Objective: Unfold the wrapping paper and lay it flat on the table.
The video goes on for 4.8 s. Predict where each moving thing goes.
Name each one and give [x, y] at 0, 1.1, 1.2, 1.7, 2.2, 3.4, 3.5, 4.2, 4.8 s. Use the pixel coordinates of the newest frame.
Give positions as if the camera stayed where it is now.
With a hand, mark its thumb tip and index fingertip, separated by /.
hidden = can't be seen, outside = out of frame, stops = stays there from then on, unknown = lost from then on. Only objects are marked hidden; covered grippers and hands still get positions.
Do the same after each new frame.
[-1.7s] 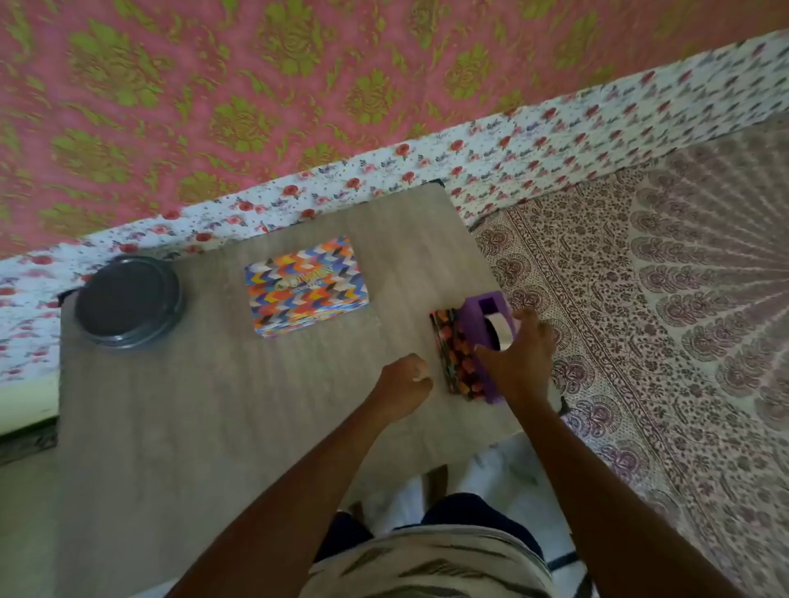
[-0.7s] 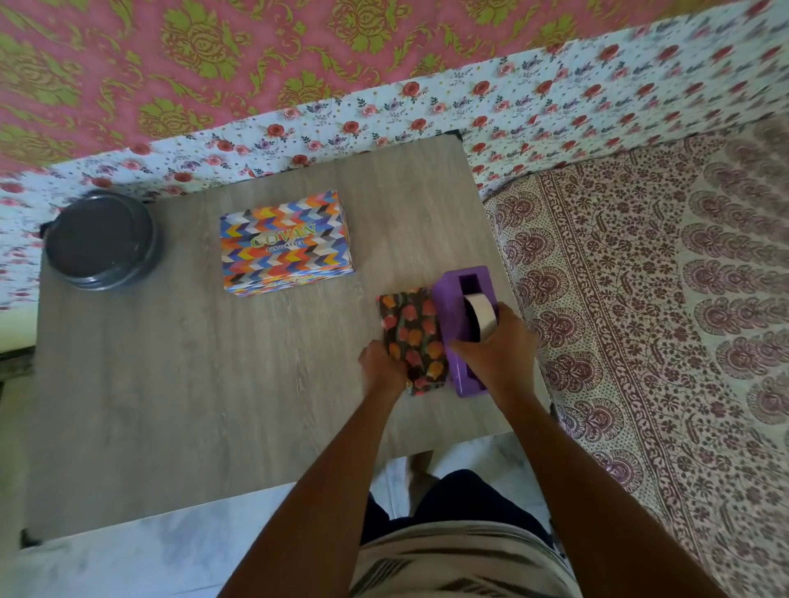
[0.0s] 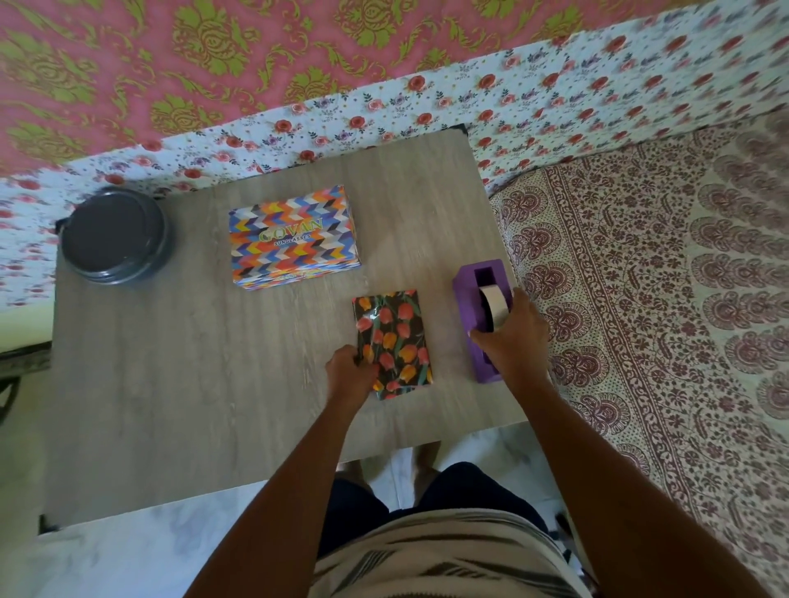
tulip-print wrapping paper: [393, 343] [283, 361] [282, 356] [289, 352] [304, 373] [314, 372] [314, 372] [296, 376] [280, 361]
multicolored chevron box: [293, 238] [293, 238] [293, 238] [293, 238] [293, 238] [157, 368] [144, 375] [133, 383] [133, 383]
left hand: [370, 358]/[368, 368] [257, 343]/[265, 334] [255, 335]/[263, 326] [256, 339]/[259, 330] [271, 376]/[261, 358] [116, 406]/[90, 398] [103, 413]/[74, 407] [270, 378]/[248, 353] [251, 345]/[243, 344]
right hand: [474, 331]/[508, 299] [308, 341]/[313, 328] [310, 335]/[317, 321] [312, 335]/[323, 327] [328, 367]/[339, 342] [195, 377]/[216, 361] [185, 385]/[203, 365] [313, 362]/[307, 352] [289, 386]/[290, 342]

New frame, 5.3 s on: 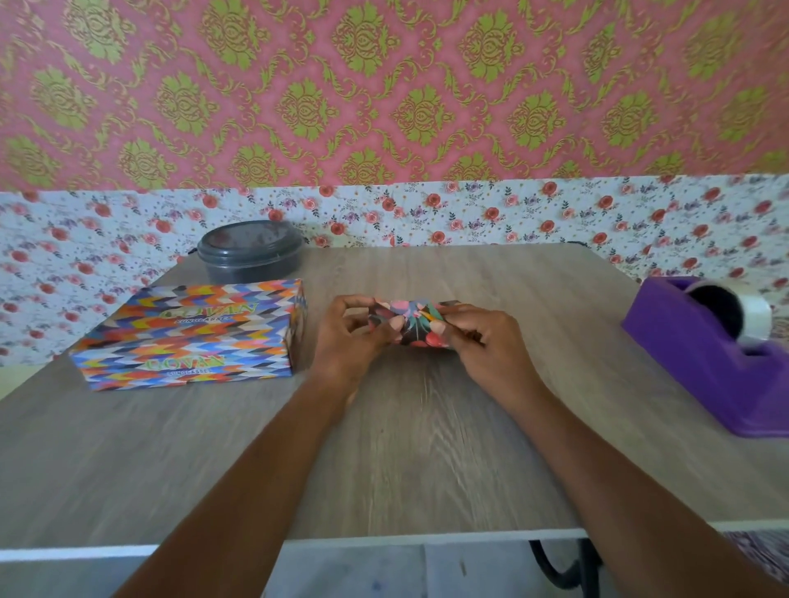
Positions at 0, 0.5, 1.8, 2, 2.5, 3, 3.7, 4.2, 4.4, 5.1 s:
tulip-print wrapping paper: [414, 324] [432, 320] [488, 316] [477, 317] [461, 320] [467, 328] [443, 329] [462, 351] [475, 359] [463, 342]
left hand: [404, 322]/[377, 307] [439, 331]/[420, 319] [413, 333]/[416, 333] [383, 314]/[382, 316] [373, 346]/[356, 306] [409, 327]/[384, 362] [374, 315]/[379, 311] [412, 333]/[428, 377] [403, 350]/[422, 349] [399, 320]/[388, 315]
right hand: [436, 323]/[428, 320] [445, 311]/[436, 328] [551, 300]/[542, 316] [566, 307]/[561, 312] [567, 317]/[562, 311] [560, 309]/[548, 316] [478, 323]/[483, 297] [528, 385]/[519, 377] [542, 417]/[519, 406] [471, 391]/[477, 361]

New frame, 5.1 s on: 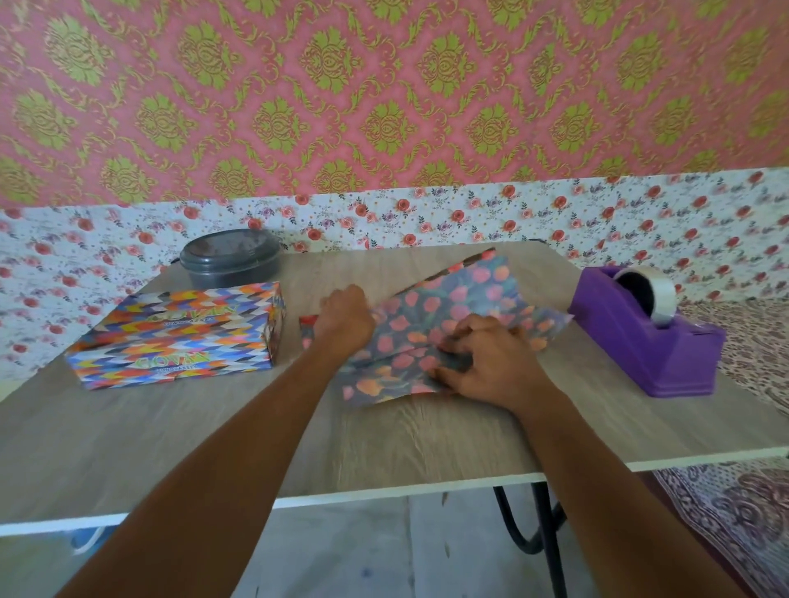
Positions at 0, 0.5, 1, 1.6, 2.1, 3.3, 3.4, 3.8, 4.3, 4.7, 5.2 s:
tulip-print wrapping paper: [425, 330] [416, 338] [430, 361] [440, 333] [408, 330] [475, 364] [477, 366] [459, 376] [460, 376] [458, 378] [452, 385]
left hand: [370, 315]/[360, 311] [366, 276]/[363, 275] [345, 312]/[350, 325] [337, 278]/[313, 284] [230, 285]/[234, 271] [365, 329]/[340, 334] [355, 329]/[339, 340] [293, 310]/[301, 298] [281, 321]/[298, 320] [312, 318]/[312, 320] [306, 322]/[296, 299]
right hand: [431, 372]/[438, 347] [432, 381]/[451, 362] [429, 346]/[452, 333] [421, 357]/[433, 324] [419, 359]/[432, 324] [422, 334]/[420, 329] [415, 333]/[399, 311] [403, 353]/[401, 321] [399, 350]/[402, 324] [373, 312]/[383, 305] [378, 335]/[392, 310]

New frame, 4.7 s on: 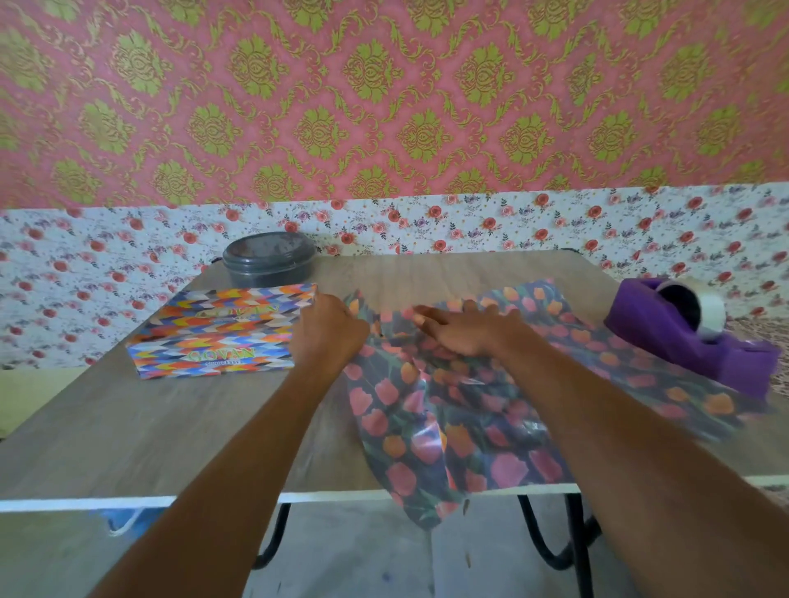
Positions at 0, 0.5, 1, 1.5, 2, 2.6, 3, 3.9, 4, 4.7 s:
tulip-print wrapping paper: [493, 385] [486, 391] [497, 391] [488, 382] [487, 392] [501, 382] [506, 387] [497, 395] [497, 397] [501, 412]
left hand: [352, 320]/[351, 322] [346, 324]/[336, 301] [369, 349]/[336, 310] [351, 391]/[346, 372] [392, 438]/[358, 372] [361, 431]/[332, 392] [355, 414]/[337, 411] [338, 468]/[340, 421] [340, 474]/[340, 424] [330, 334]/[353, 290]
right hand: [410, 316]/[418, 310] [414, 339]/[426, 315] [435, 376]/[438, 347] [431, 370]/[439, 342] [428, 365]/[435, 343] [433, 383]/[442, 354] [431, 383]/[445, 357] [426, 401]/[445, 358] [427, 403]/[446, 357] [470, 370]/[472, 364]

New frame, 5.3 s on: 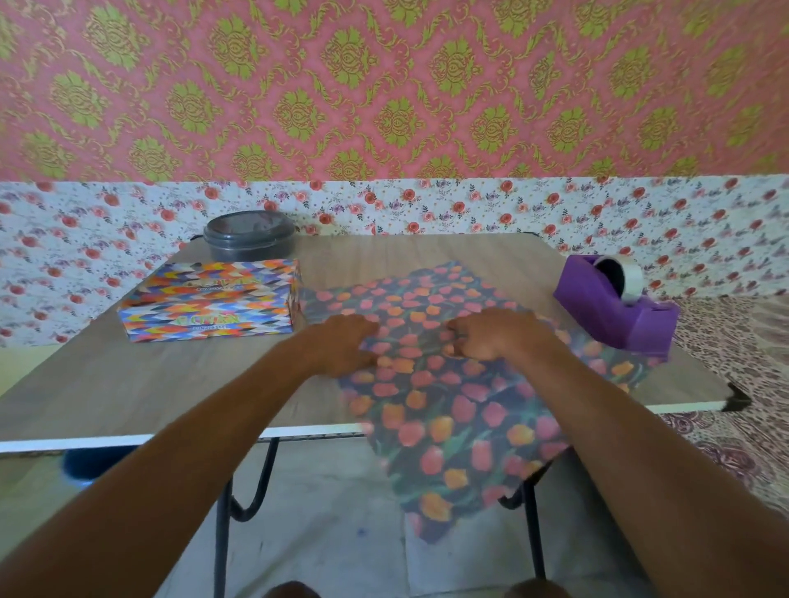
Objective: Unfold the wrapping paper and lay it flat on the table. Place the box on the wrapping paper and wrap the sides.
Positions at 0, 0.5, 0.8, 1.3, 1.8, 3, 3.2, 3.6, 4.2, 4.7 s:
tulip-print wrapping paper: [450, 370] [413, 323] [405, 307] [399, 313] [401, 316] [417, 318] [414, 316] [404, 329] stops
multicolored chevron box: [212, 300] [212, 300] [212, 300] [212, 300] [212, 300] [212, 300] [212, 300] [212, 300] [219, 295] [289, 258]
left hand: [378, 360]/[373, 328] [377, 335]/[367, 315] [365, 315]/[360, 297] [362, 321]/[354, 310] [350, 325]/[349, 313] [401, 354]/[387, 325] [401, 355]/[387, 327] [350, 305]/[345, 308] [166, 302]/[118, 305] [242, 281]/[218, 272]
right hand: [441, 350]/[446, 327] [438, 327]/[461, 316] [431, 320]/[454, 295] [429, 327]/[453, 302] [458, 341]/[457, 320] [544, 379]/[518, 369] [507, 399]/[489, 382] [425, 346]/[421, 350] [265, 294]/[289, 304] [365, 272]/[372, 247]

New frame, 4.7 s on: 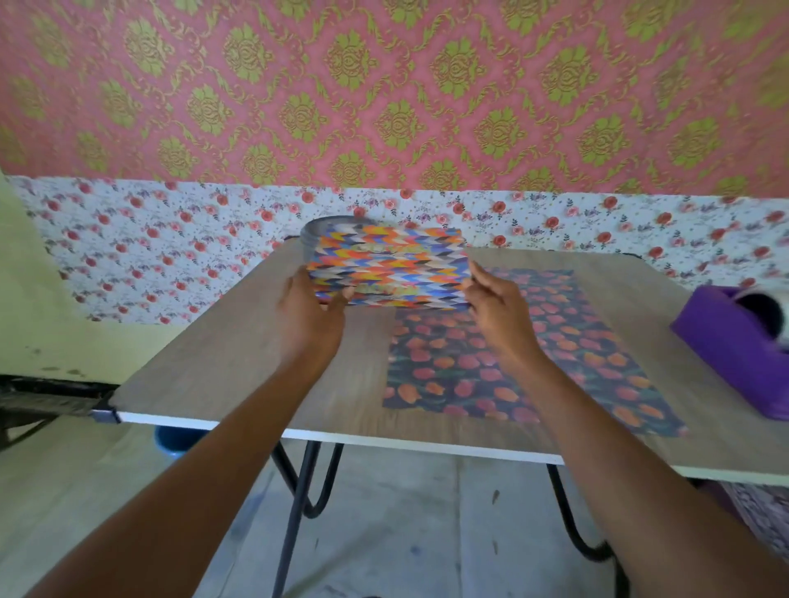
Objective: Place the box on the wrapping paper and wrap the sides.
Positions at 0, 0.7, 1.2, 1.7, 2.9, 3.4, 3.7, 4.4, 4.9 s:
tulip-print wrapping paper: [505, 349] [505, 349] [505, 349] [519, 358] [487, 381] [499, 361] [507, 351] [518, 365] [518, 368]
multicolored chevron box: [390, 266] [505, 308] stops
left hand: [349, 286]/[327, 275] [443, 342]/[441, 312] [446, 343]/[438, 312] [415, 324]/[414, 324] [429, 264]/[420, 255] [427, 244]/[416, 242] [425, 251]/[442, 243] [410, 293]/[439, 291] [439, 310]/[445, 295]
right hand: [468, 286]/[474, 260] [583, 327]/[587, 301] [576, 329]/[584, 300] [607, 304]/[606, 310] [539, 276]/[545, 275] [579, 245]/[571, 241] [591, 243]/[582, 244] [611, 310]/[612, 304] [616, 323]/[596, 321]

